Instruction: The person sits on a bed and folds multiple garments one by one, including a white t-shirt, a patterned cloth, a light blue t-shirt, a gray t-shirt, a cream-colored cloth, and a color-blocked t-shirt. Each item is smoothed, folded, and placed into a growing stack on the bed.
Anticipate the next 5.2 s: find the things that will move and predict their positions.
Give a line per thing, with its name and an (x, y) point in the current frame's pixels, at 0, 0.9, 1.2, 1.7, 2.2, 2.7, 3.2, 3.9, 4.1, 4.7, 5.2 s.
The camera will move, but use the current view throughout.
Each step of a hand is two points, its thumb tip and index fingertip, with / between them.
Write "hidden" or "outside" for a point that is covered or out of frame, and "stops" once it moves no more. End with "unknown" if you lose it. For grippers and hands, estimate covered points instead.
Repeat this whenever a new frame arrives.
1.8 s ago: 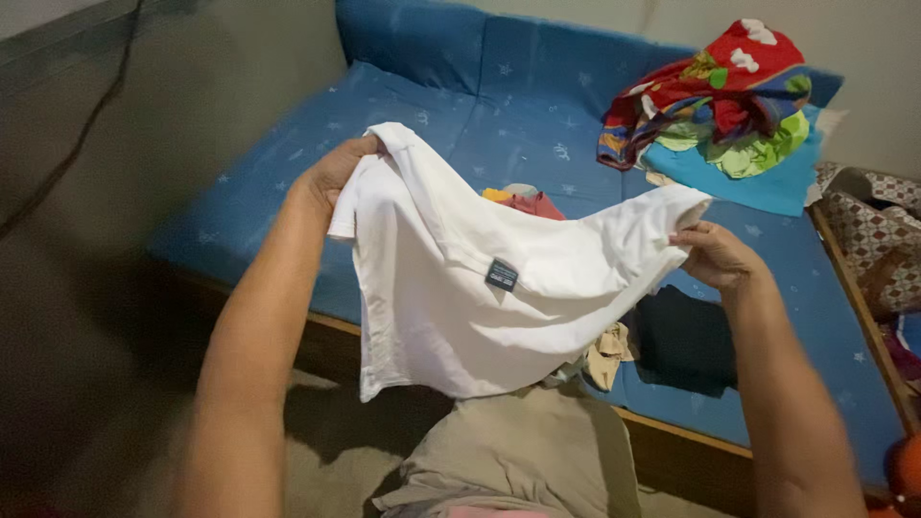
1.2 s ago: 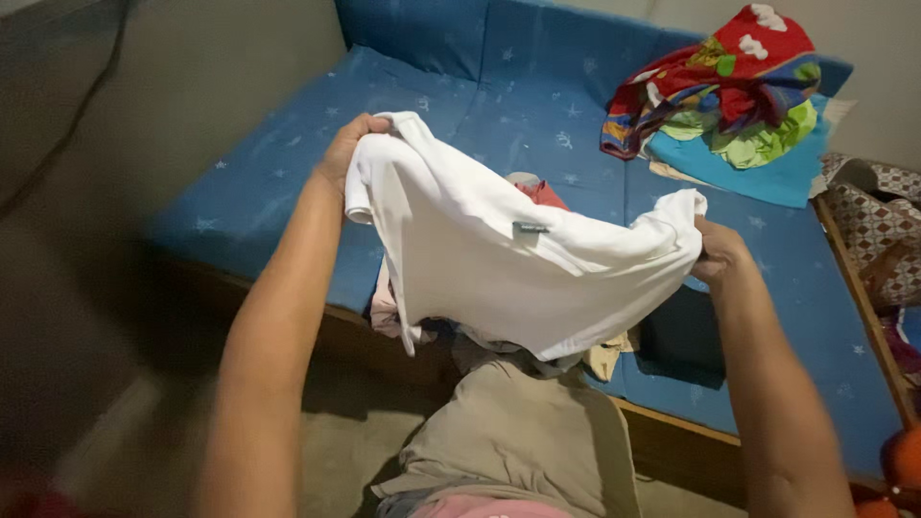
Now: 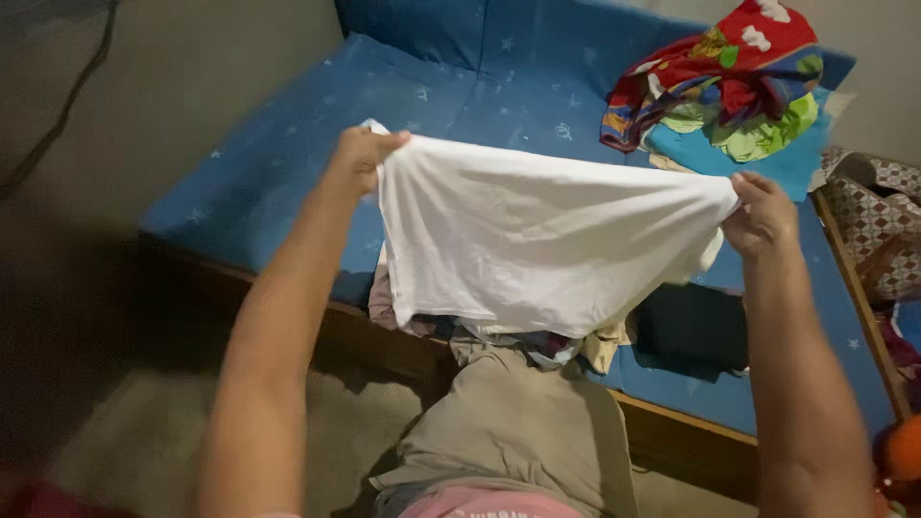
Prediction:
white t-shirt: (540, 233) (552, 202) (551, 197) (556, 184) (584, 168) (577, 246) (563, 221) (533, 200) (527, 200) (521, 210) (525, 219)
left hand: (406, 134)/(397, 132) (363, 88)/(355, 46) (375, 82)/(371, 48) (359, 68)/(353, 58) (350, 28)/(359, 32) (511, 49)/(525, 41) (578, 57)/(584, 47) (549, 61)/(548, 58) (555, 67)/(557, 65) (498, 72)/(503, 71) (470, 81)/(477, 79)
right hand: (737, 174)/(737, 169) (763, 153)/(781, 124) (767, 148)/(782, 123) (790, 123)/(797, 113) (886, 99)/(877, 89) (718, 57)/(710, 48) (601, 49)/(599, 43) (561, 182)/(551, 167) (531, 219)/(519, 208) (567, 231)/(566, 221) (605, 205)/(606, 191)

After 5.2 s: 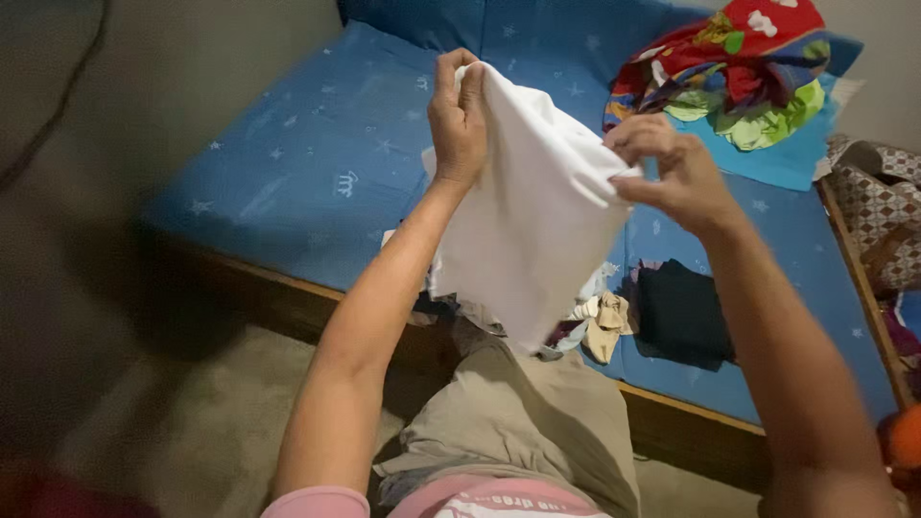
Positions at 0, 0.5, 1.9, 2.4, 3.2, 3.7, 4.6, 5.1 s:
white t-shirt: (530, 209) (516, 179) (550, 194) (560, 191) (591, 228) (568, 230) (554, 211) (551, 204)
left hand: (475, 68)/(481, 66) (460, 55)/(465, 53) (527, 121)/(521, 108) (572, 80)/(590, 107) (498, 154)/(517, 152) (469, 169)/(516, 162) (480, 171)/(459, 110) (472, 162)/(471, 153)
right hand: (610, 194)/(611, 180) (618, 197)/(621, 157) (681, 96)/(674, 88) (700, 164)/(618, 142) (662, 184)/(625, 158) (674, 153)/(648, 143) (621, 194)/(655, 120) (618, 183)/(638, 152)

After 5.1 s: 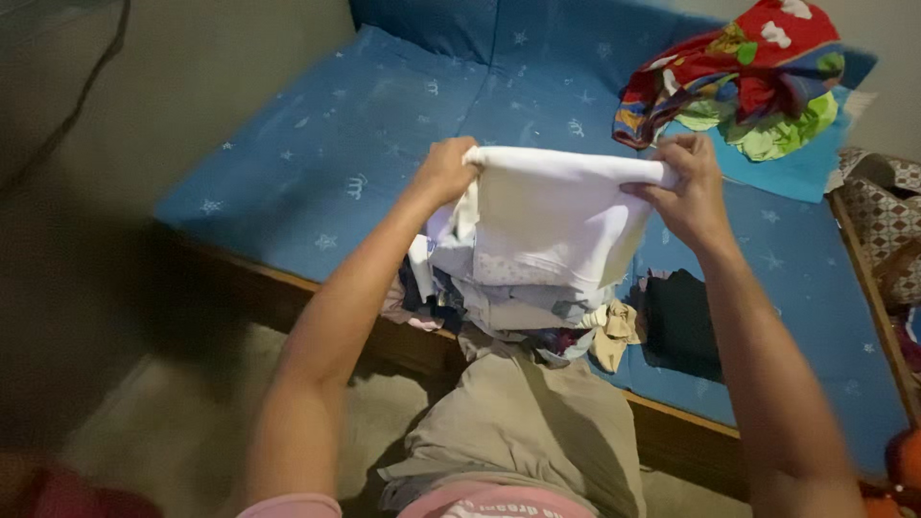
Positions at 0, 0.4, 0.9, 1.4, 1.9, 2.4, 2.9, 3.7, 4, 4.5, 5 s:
white t-shirt: (558, 209) (564, 174) (534, 156) (589, 128) (620, 136) (707, 156) (731, 218) (718, 265) (721, 266) (720, 301) (720, 301)
white floral patterned cloth: (515, 269) (515, 269) (515, 269) (515, 269) (515, 269) (515, 269) (515, 269) (515, 269) (515, 269) (559, 191) (584, 189)
left hand: (480, 165)/(479, 157) (478, 132)/(482, 113) (494, 118)/(495, 80) (513, 140)/(516, 113) (507, 192)/(525, 177) (536, 267)/(535, 229) (523, 285)/(527, 246) (516, 285)/(528, 246) (515, 285)/(525, 249) (523, 227)/(522, 224) (534, 195)/(539, 196)
right hand: (627, 188)/(648, 157) (632, 180)/(640, 171) (545, 273)/(569, 228) (643, 216)/(579, 190) (645, 201)/(622, 173) (723, 218)/(707, 187) (734, 270)/(727, 247) (716, 299)/(737, 283) (664, 303)/(683, 285) (650, 280)/(664, 259) (601, 207)/(598, 203)

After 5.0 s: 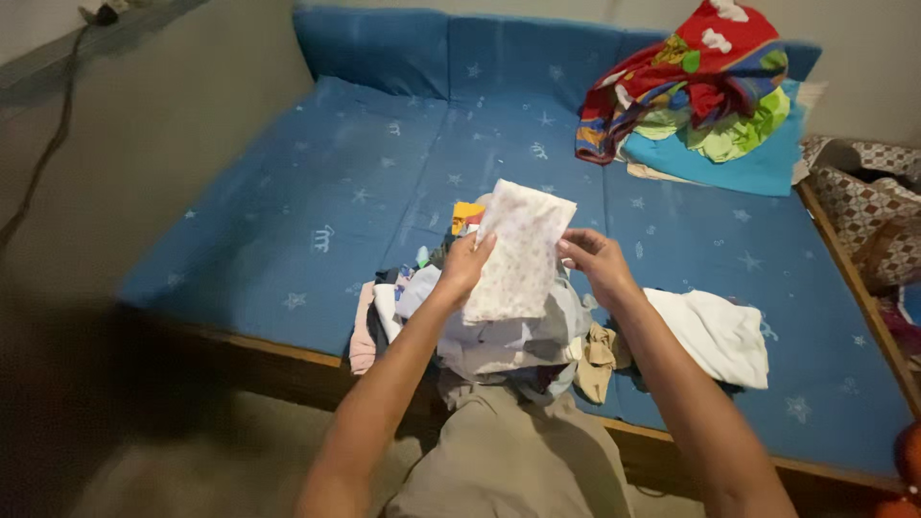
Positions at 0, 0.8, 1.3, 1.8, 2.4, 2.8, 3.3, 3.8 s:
white floral patterned cloth: (518, 252) (537, 277) (529, 212) (464, 287) (497, 311) (470, 278) (482, 293) (509, 273)
left hand: (493, 237)/(499, 236) (525, 291)/(479, 203) (432, 197)/(444, 181) (425, 211)/(479, 196) (442, 207)/(491, 198) (435, 203)/(483, 197) (446, 211)/(498, 210) (402, 205)/(451, 204)
right hand: (562, 243)/(560, 237) (552, 153)/(553, 151) (555, 122)/(579, 115) (482, 125)/(501, 115) (556, 180)/(546, 192) (603, 218)/(566, 238) (567, 227)/(542, 238) (658, 146)/(643, 151)

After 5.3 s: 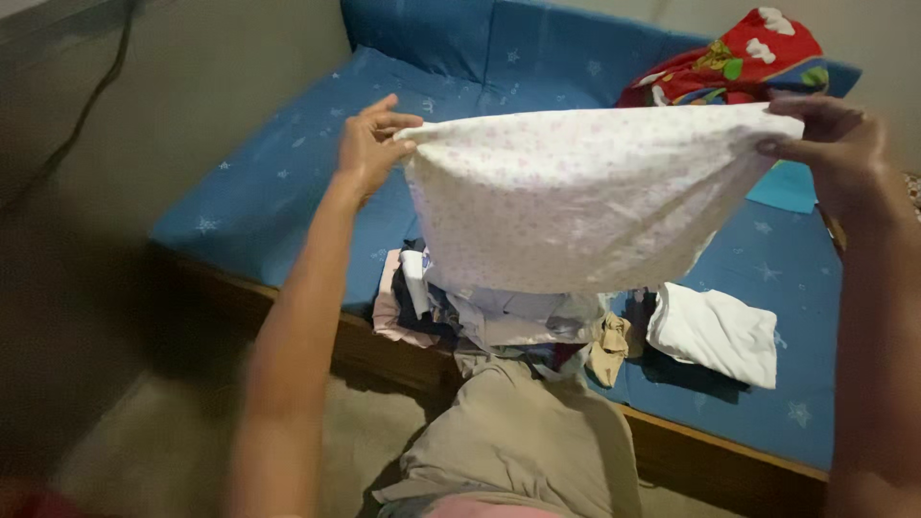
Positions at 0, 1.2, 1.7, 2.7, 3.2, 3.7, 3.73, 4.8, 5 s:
white floral patterned cloth: (583, 194) (586, 184) (595, 240) (565, 234) (557, 239) (566, 226) (565, 225) (558, 213) (558, 221)
left hand: (411, 148)/(418, 122) (402, 97)/(415, 102) (436, 103)/(451, 91) (565, 94)/(561, 89) (559, 122)/(540, 85) (541, 214)/(542, 198) (540, 210)/(543, 196) (511, 173)/(487, 138) (517, 203)/(491, 130)
right hand: (758, 148)/(767, 107) (793, 102)/(797, 105) (835, 97)/(827, 65) (614, 95)/(577, 100) (561, 179)/(556, 165) (611, 141)/(616, 136) (616, 140)/(619, 131) (628, 198)/(626, 187) (623, 197)/(654, 166)

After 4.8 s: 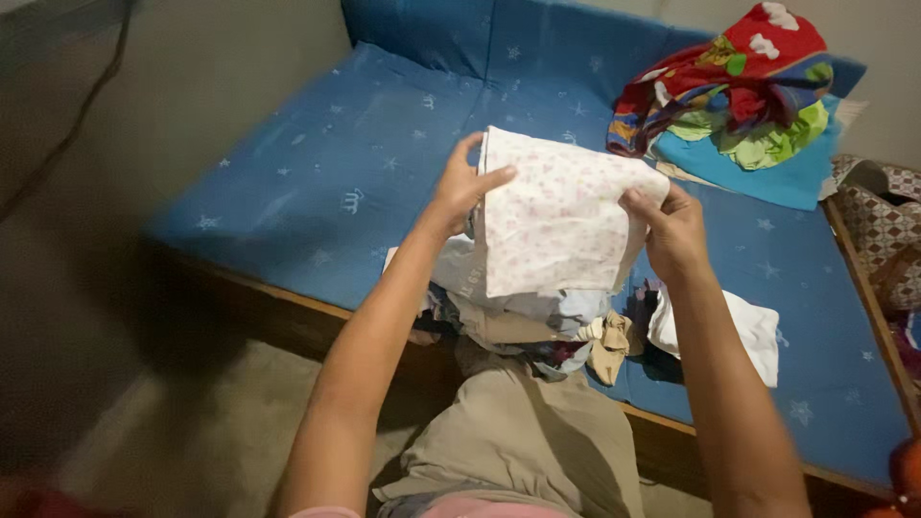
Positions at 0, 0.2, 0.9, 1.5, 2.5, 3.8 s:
white floral patterned cloth: (561, 211) (561, 220) (557, 210) (587, 196) (636, 186) (694, 301)
left hand: (513, 172)/(490, 135) (520, 202)/(494, 127) (503, 185)/(505, 171) (530, 165)/(525, 155) (542, 241)/(541, 218) (518, 295)/(537, 261)
right hand: (632, 197)/(630, 185) (628, 196)/(659, 164) (610, 217)/(626, 199) (636, 199)/(633, 186) (669, 161)/(664, 161) (688, 306)/(718, 284)

